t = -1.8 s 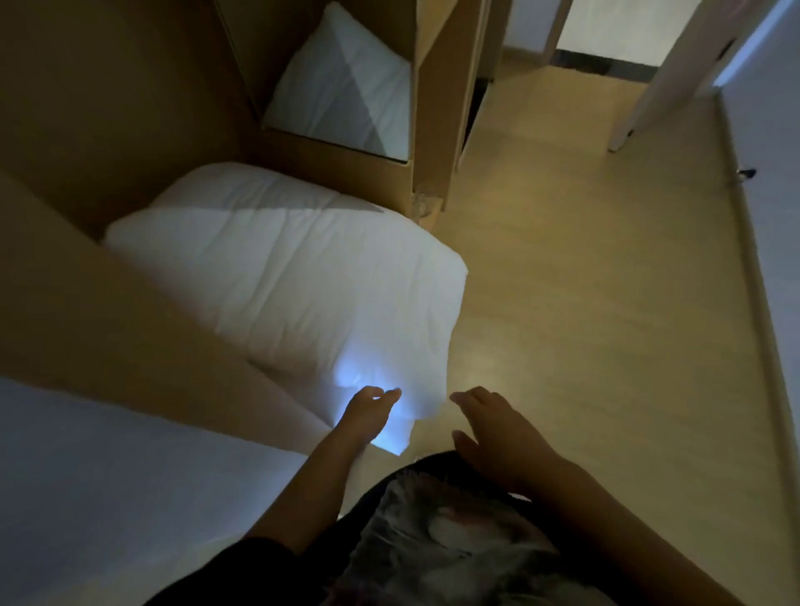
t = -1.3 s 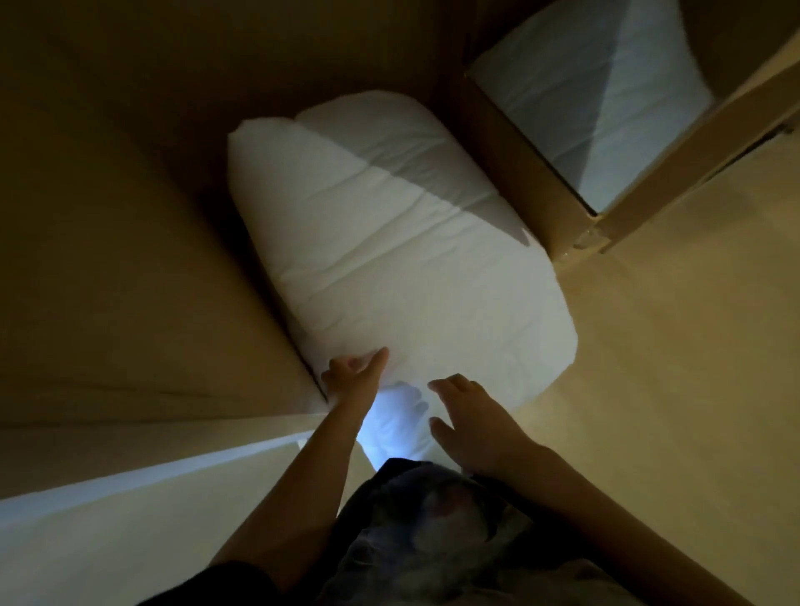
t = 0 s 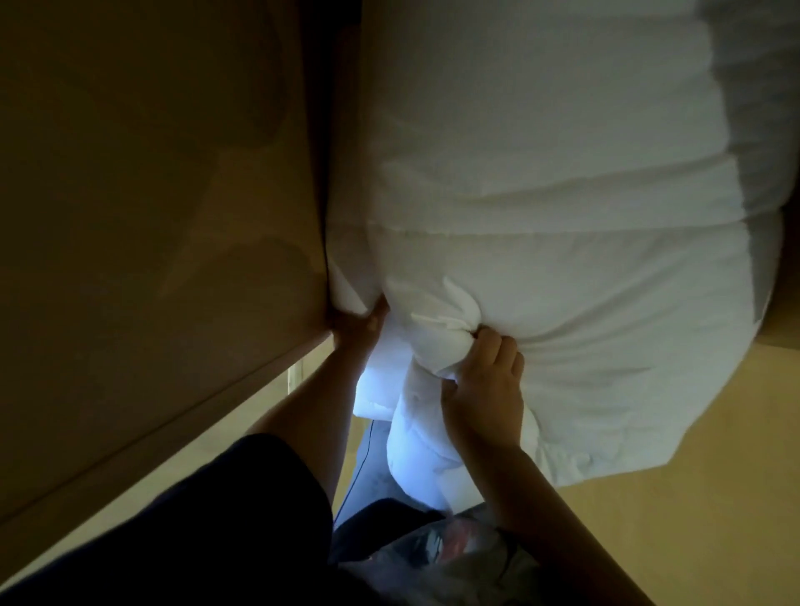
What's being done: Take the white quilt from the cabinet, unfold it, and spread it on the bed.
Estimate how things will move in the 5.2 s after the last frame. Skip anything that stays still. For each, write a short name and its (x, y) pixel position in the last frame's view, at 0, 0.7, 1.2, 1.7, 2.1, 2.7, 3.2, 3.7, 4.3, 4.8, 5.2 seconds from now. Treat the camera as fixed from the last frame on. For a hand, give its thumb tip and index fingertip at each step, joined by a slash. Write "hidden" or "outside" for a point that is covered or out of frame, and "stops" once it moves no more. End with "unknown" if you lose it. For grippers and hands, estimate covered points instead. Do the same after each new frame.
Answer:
white quilt: (538, 237) (550, 307) outside outside outside outside outside outside hidden hidden outside
left hand: (387, 291)/(341, 299) (416, 383)/(398, 394) outside outside outside outside outside unknown
right hand: (450, 386)/(470, 348) (621, 463)/(638, 456) outside outside outside unknown

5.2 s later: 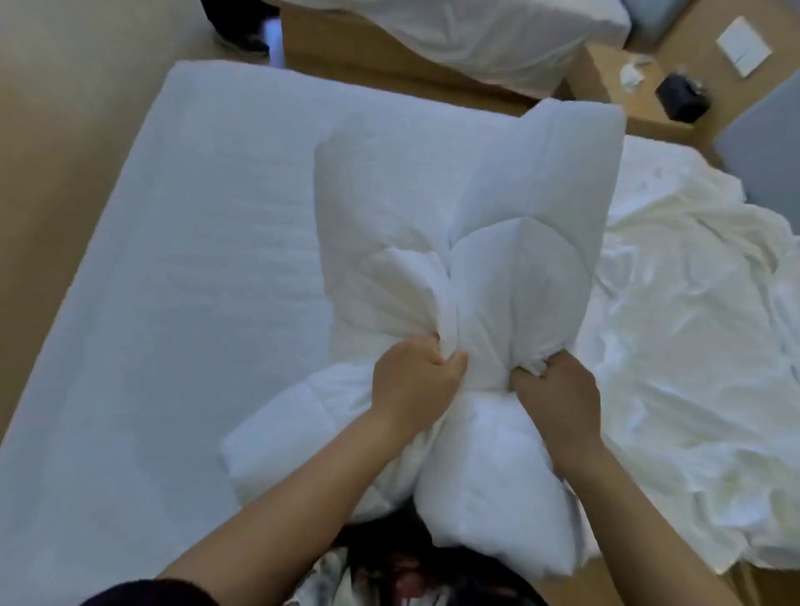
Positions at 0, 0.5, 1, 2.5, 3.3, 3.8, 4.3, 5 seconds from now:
white quilt: (450, 325) (430, 315) (407, 327) (662, 404) (635, 394) outside (475, 347) (475, 347)
left hand: (464, 344)/(442, 377) (413, 371)/(407, 388) (385, 363)/(372, 382) (751, 406)/(666, 374) (688, 425)/(594, 399) outside outside (579, 552)/(554, 510)
right hand: (520, 362)/(534, 379) (444, 373)/(446, 370) (425, 377)/(449, 353) outside/(789, 391) (711, 476)/(719, 441) outside outside (586, 505)/(576, 469)

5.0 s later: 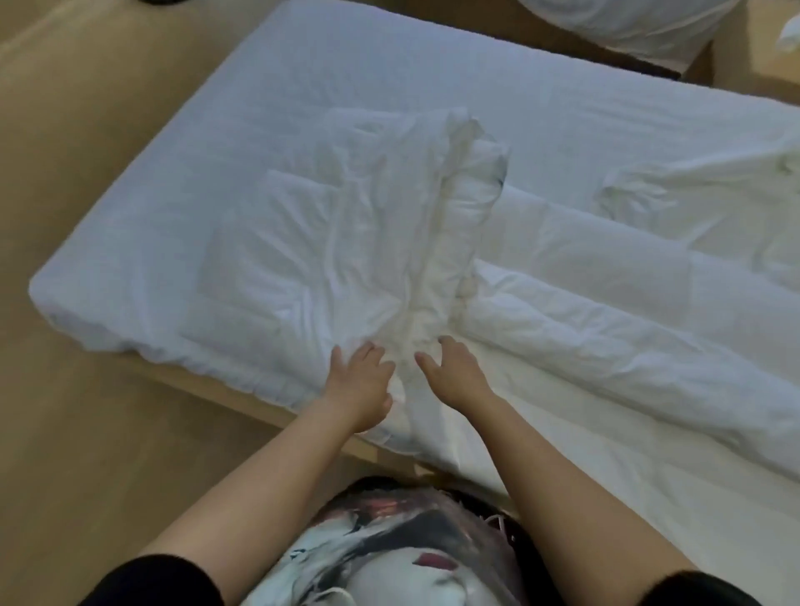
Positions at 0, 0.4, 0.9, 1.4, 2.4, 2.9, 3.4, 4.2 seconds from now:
white quilt: (500, 300) (405, 264) (238, 189) (40, 152) (133, 106) (152, 92) (168, 79) outside
left hand: (390, 385)/(392, 354) (298, 359)/(316, 322) (76, 272)/(103, 244) outside (56, 93)/(89, 101) (145, 54)/(178, 56) (171, 69)/(178, 86) outside
right hand: (415, 350)/(438, 336) (322, 292)/(372, 294) (128, 215)/(136, 215) outside (125, 82)/(155, 119) (123, 70)/(134, 73) (138, 42)/(163, 99) outside/(226, 4)

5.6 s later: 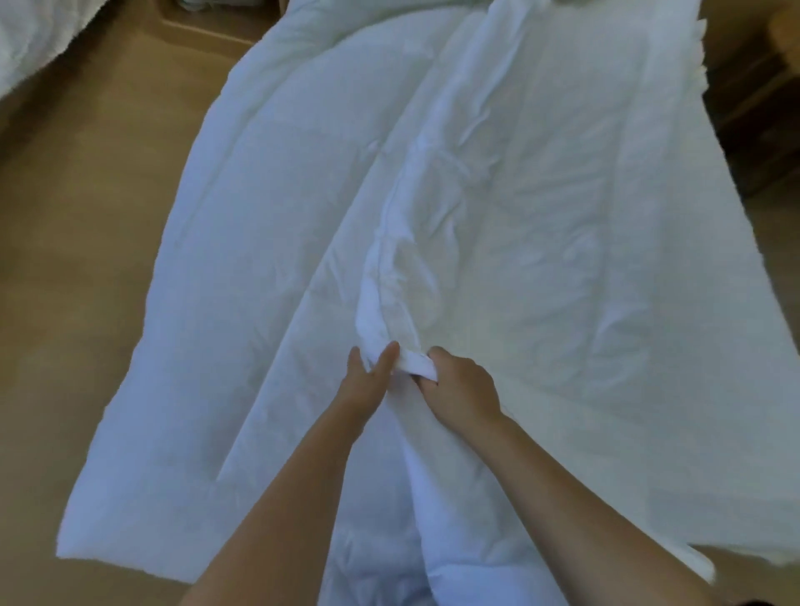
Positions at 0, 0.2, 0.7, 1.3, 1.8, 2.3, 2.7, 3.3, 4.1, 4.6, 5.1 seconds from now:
white quilt: (425, 262) (540, 255) outside (436, 247) (436, 247) (436, 247) (436, 247) (436, 247) (436, 247) (456, 1) outside
left hand: (397, 340)/(359, 344) (518, 319)/(451, 320) outside (740, 443)/(715, 428) (208, 579)/(212, 540) outside outside outside outside outside outside
right hand: (417, 363)/(434, 371) (577, 348)/(582, 347) outside outside (288, 483)/(288, 448) outside outside outside/(9, 15) outside outside outside

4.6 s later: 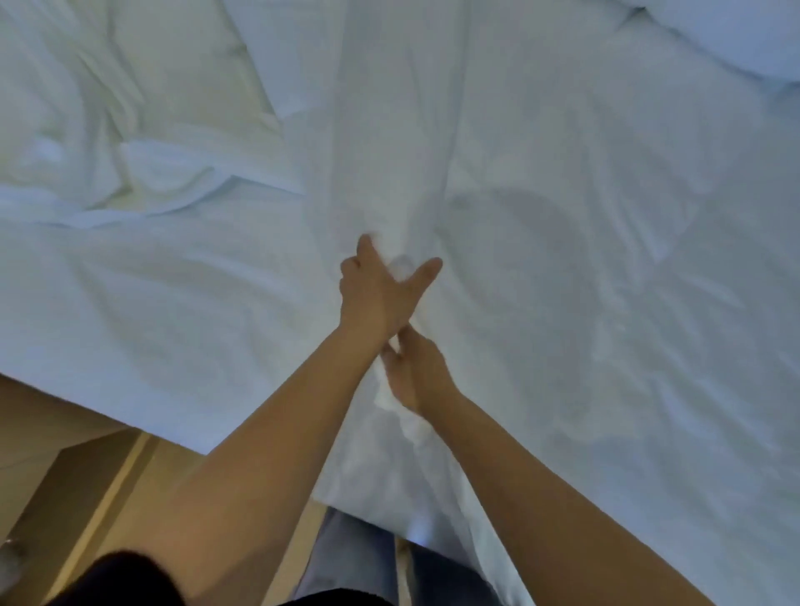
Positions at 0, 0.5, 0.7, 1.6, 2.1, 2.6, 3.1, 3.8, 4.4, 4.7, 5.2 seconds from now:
white quilt: (562, 237) (448, 177) (411, 181) (386, 166) (663, 224) outside outside (796, 443) (498, 240) stops
off-white duvet cover: (125, 106) (125, 106) (125, 106) (125, 106) (125, 106) (125, 106) (125, 106) (125, 106) (125, 106) (257, 107) (231, 131)
left hand: (433, 259)/(361, 232) (282, 414)/(293, 403) (293, 408)/(284, 384) (287, 360)/(295, 336) (437, 185)/(427, 148) outside outside (539, 444)/(541, 402) (342, 213)/(341, 162) (306, 182)/(306, 201) (296, 198)/(301, 210)
right hand: (379, 333)/(387, 306) (325, 185)/(387, 189) (313, 225)/(311, 213) (246, 224)/(296, 166) (470, 256)/(485, 242) outside outside (570, 449)/(596, 413) (374, 258)/(403, 241) (395, 201)/(419, 209) (277, 268)/(283, 280)

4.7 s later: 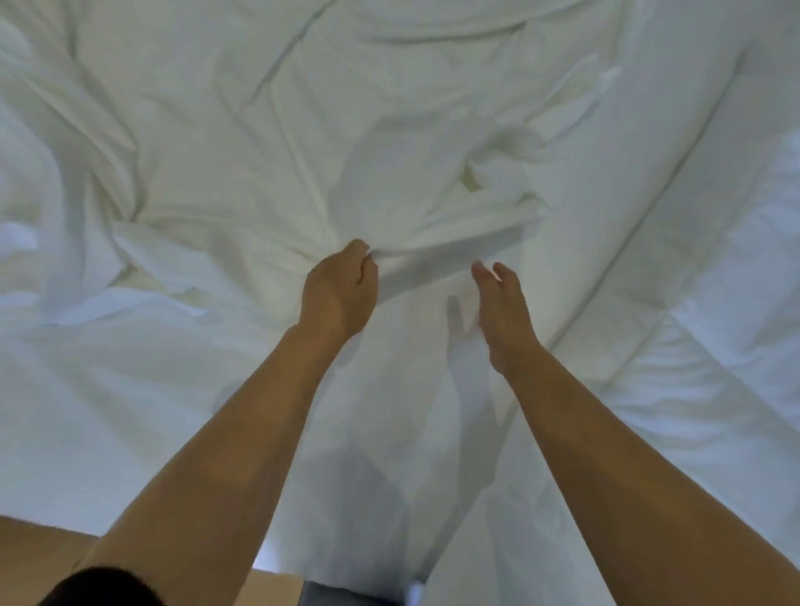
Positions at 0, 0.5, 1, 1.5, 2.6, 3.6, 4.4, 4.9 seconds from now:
off-white duvet cover: (275, 137) (245, 173) (300, 219) (293, 169) outside outside outside outside
left hand: (365, 248)/(365, 270) (367, 281)/(369, 291) (421, 317)/(426, 337) (534, 453)/(563, 474) (562, 450)/(661, 494) (620, 438)/(539, 363) unknown
right hand: (473, 261)/(489, 259) (350, 371)/(352, 376) (412, 455)/(440, 503) (528, 383)/(492, 395) (742, 486)/(726, 521) (758, 216)/(653, 189) (536, 411)/(591, 351) (626, 334)/(596, 325)

